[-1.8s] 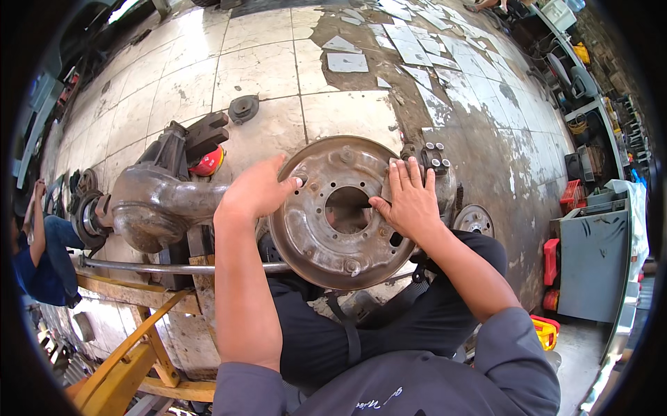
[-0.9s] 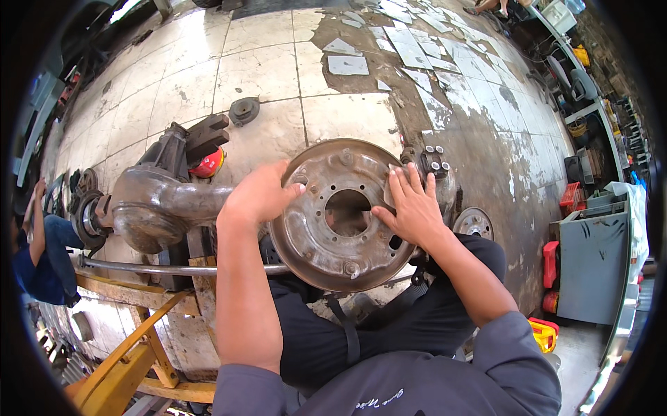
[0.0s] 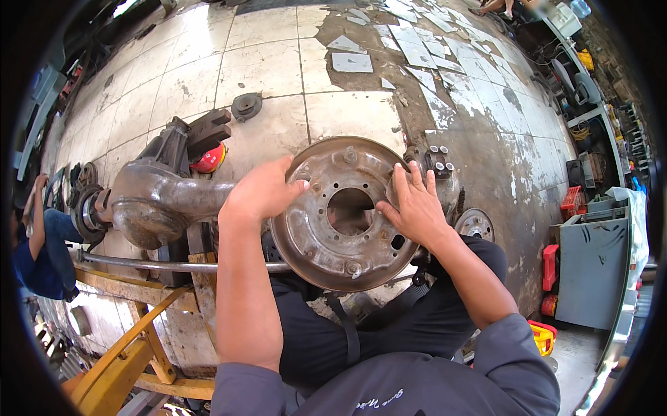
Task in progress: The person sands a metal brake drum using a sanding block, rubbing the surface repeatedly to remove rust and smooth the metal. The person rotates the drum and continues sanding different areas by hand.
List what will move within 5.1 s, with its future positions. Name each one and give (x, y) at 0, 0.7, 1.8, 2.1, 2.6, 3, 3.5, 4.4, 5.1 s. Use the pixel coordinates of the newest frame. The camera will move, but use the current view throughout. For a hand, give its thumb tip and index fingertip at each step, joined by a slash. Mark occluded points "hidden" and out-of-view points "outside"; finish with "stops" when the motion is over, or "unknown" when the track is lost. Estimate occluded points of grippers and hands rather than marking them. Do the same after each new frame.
brown sanding pad: (394, 191) (399, 171) (401, 171) (396, 165) (389, 160) (382, 164) (375, 157) (366, 179) (367, 154)
left hand: (304, 184)/(289, 168) (306, 185)/(286, 160) (305, 188)/(286, 164) (302, 185)/(283, 162) (301, 182)/(287, 169) (301, 182)/(286, 170) (301, 186)/(284, 164) (378, 208)/(371, 173) (354, 170)/(359, 154)
right hand: (380, 202)/(400, 166) (391, 175)/(399, 156) (398, 157)/(397, 149) (394, 157)/(400, 155) (385, 165)/(388, 161) (381, 168)/(382, 162) (375, 174)/(376, 152) (443, 169)/(448, 140) (450, 166)/(455, 137)

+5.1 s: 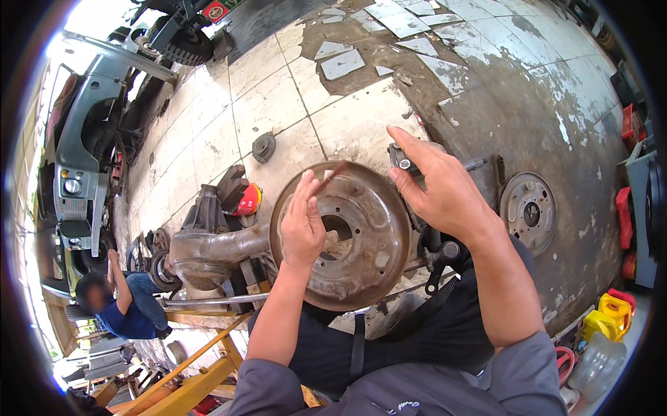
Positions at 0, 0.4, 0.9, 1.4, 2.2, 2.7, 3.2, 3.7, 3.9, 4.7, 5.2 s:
left hand: (321, 198)/(322, 182) (352, 211)/(345, 182) (359, 215)/(348, 180) (359, 215)/(348, 180) (361, 224)/(344, 185) unknown
right hand: (396, 170)/(395, 130) (393, 172)/(392, 131) (390, 176)/(389, 135) (394, 173)/(394, 131) (405, 170)/(406, 129) (407, 171)/(408, 133) (406, 170)/(407, 132) (400, 175)/(400, 137) (400, 176)/(400, 136) (395, 177)/(394, 137) unknown

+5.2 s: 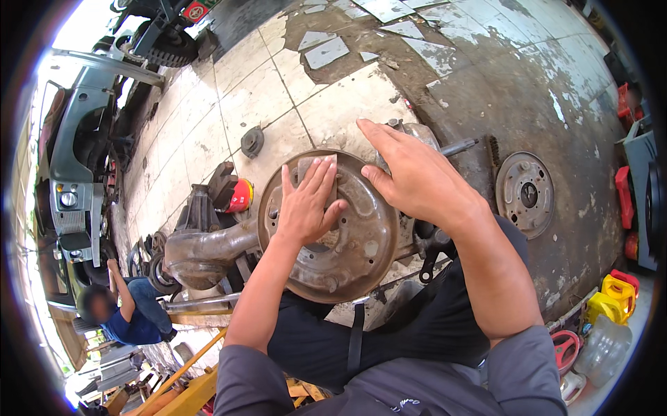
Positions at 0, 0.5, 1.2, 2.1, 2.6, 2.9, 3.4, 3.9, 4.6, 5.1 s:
brown sanding pad: (317, 174) (316, 173) (314, 178) (316, 184) (315, 172) (315, 170) (312, 189) (314, 175) (317, 201) (315, 197)
left hand: (346, 204)/(332, 165) (344, 194)/(331, 162) (344, 191)/(330, 164) (331, 205)/(326, 175) (337, 188)/(334, 163) (337, 188)/(334, 160) (340, 203)/(332, 173) (338, 192)/(326, 165) (348, 211)/(338, 184) (348, 207)/(335, 179)

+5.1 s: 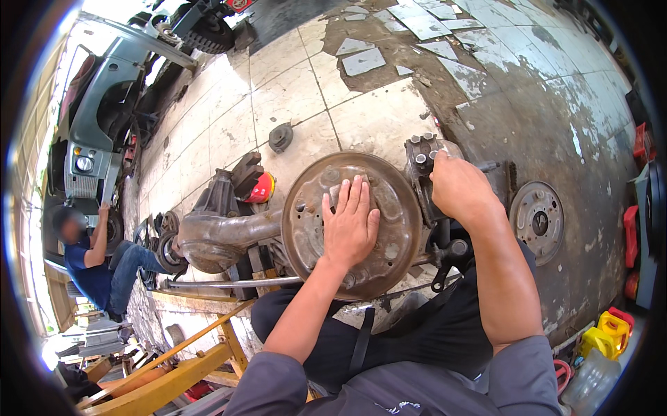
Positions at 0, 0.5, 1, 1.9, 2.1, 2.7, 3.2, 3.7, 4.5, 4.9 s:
brown sanding pad: (343, 197) (345, 172) (353, 172) (351, 168) (350, 170) (348, 169) (344, 173) (343, 178) (347, 169) (348, 170)
left hand: (374, 210)/(364, 183) (362, 193)/(361, 169) (361, 196)/(366, 170) stops

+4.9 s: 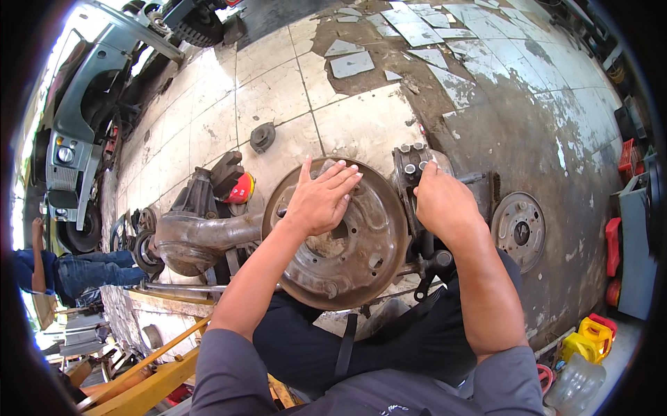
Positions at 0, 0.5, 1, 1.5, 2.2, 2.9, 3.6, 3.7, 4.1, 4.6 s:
left hand: (342, 199)/(355, 175) (338, 205)/(350, 182) (338, 202)/(353, 181) (339, 213)/(356, 176) (371, 213)/(357, 170) (370, 215)/(355, 176) (368, 210)/(353, 170) (364, 218)/(351, 178) (361, 228)/(346, 184) (367, 222)/(350, 177)
right hand: (423, 189)/(435, 170) (428, 191)/(435, 172) (427, 191)/(435, 172) (425, 190)/(436, 171) (412, 195)/(435, 173) stops

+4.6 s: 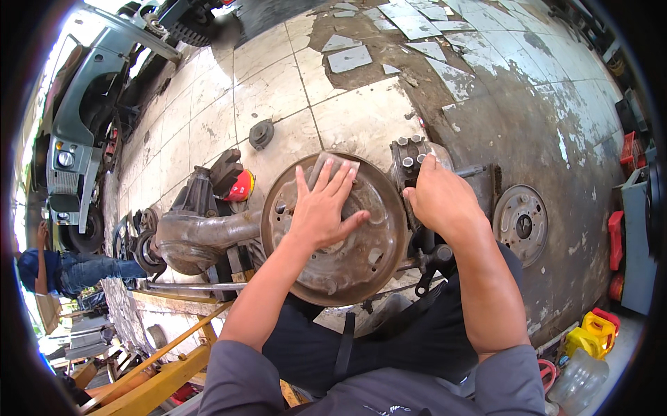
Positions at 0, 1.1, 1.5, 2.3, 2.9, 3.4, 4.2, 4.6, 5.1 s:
brown sanding pad: (335, 172) (331, 172) (327, 176) (331, 192) (326, 178) (330, 179) (331, 188) stops
left hand: (365, 218)/(348, 173) (369, 207)/(347, 165) (367, 209)/(343, 170) (373, 216)/(345, 179) (367, 203)/(341, 168) (367, 204)/(343, 171) (375, 206)/(343, 177) (378, 204)/(345, 174) (364, 210)/(348, 176)

